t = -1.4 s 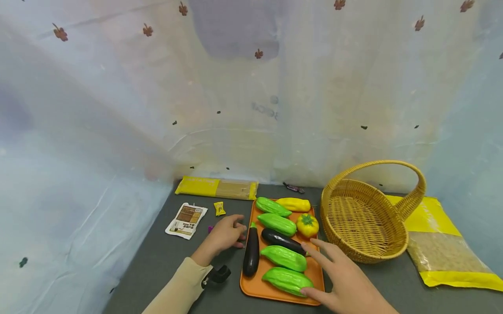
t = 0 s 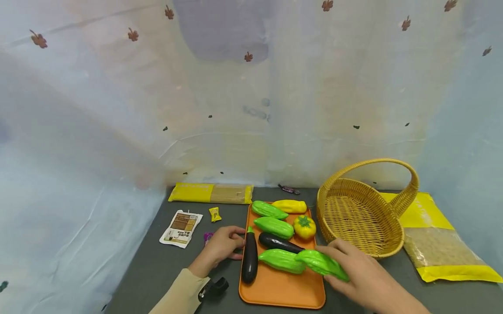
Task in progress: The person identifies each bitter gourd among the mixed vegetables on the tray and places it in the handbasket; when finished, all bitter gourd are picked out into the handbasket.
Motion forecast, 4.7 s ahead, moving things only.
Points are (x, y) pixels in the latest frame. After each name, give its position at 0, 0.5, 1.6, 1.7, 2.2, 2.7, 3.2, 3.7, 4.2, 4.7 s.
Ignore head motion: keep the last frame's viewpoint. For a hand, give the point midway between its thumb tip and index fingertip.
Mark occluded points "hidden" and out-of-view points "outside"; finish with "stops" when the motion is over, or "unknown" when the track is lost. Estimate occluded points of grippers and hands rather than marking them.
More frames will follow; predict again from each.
green bitter gourd: (322, 264) (352, 225) (356, 202) (356, 201) (356, 206) stops
green bitter gourd: (282, 261) (282, 261) (282, 261) (282, 261) (282, 261) (282, 261) (282, 261) (281, 261) (281, 261) (314, 252)
right hand: (315, 267) (349, 226) (355, 198) (354, 199) (354, 201) (313, 229) (278, 265) (279, 266) (280, 264) (312, 256)

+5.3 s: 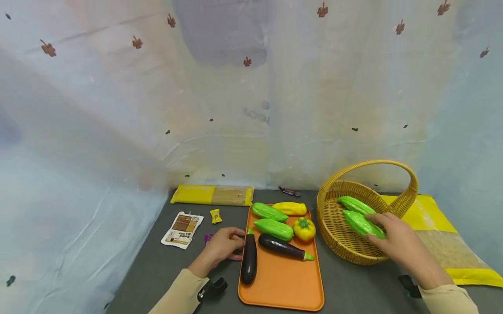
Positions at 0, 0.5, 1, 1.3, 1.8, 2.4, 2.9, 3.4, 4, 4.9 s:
green bitter gourd: (274, 229) (274, 229) (274, 229) (274, 229) (274, 229) (273, 227) (272, 227) (273, 226) (271, 226) (356, 235)
right hand: (363, 229) (363, 225) (363, 223) (361, 221) (303, 226) (271, 225) (272, 229) (272, 229) (271, 228) (357, 237)

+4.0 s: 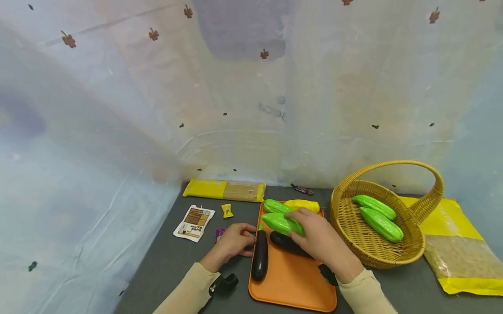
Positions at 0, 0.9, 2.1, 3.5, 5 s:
green bitter gourd: (283, 225) (373, 238) (373, 241) (379, 242) (379, 242)
green bitter gourd: (279, 208) (279, 208) (279, 208) (278, 209) (342, 237)
right hand: (283, 227) (374, 241) (362, 236) (272, 210) (336, 236)

